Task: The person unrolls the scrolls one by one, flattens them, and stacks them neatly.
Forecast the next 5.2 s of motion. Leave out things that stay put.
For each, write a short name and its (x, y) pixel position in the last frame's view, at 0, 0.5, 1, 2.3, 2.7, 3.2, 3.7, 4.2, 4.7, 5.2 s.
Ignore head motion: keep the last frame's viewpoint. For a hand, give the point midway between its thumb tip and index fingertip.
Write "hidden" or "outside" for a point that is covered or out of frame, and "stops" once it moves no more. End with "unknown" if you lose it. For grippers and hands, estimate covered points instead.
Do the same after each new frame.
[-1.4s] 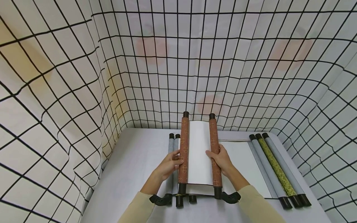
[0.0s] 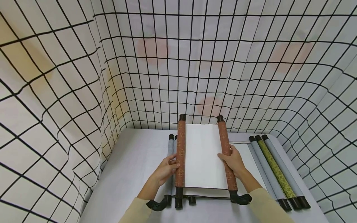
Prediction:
left hand: (182, 158) (179, 159) (179, 159) (177, 161) (176, 162) (174, 162) (170, 159) (172, 165) (167, 164) (168, 164)
right hand: (225, 148) (230, 147) (230, 149) (237, 149) (238, 150) (241, 149) (238, 149) (240, 148) (240, 147) (243, 149)

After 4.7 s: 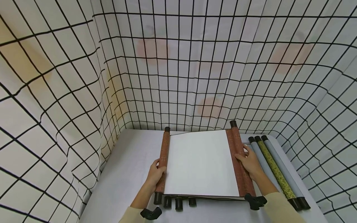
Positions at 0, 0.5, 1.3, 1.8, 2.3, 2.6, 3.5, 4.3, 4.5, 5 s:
reddish-brown scroll with white paper: (200, 163) (201, 164) (201, 165) (202, 165) (203, 166) (203, 167) (207, 167) stops
left hand: (167, 165) (168, 165) (163, 164) (163, 166) (161, 166) (161, 164) (157, 160) (159, 161) (161, 160) (163, 162)
right hand: (240, 148) (243, 149) (246, 149) (249, 151) (252, 151) (253, 152) (260, 152) (259, 153) (259, 155) (258, 157)

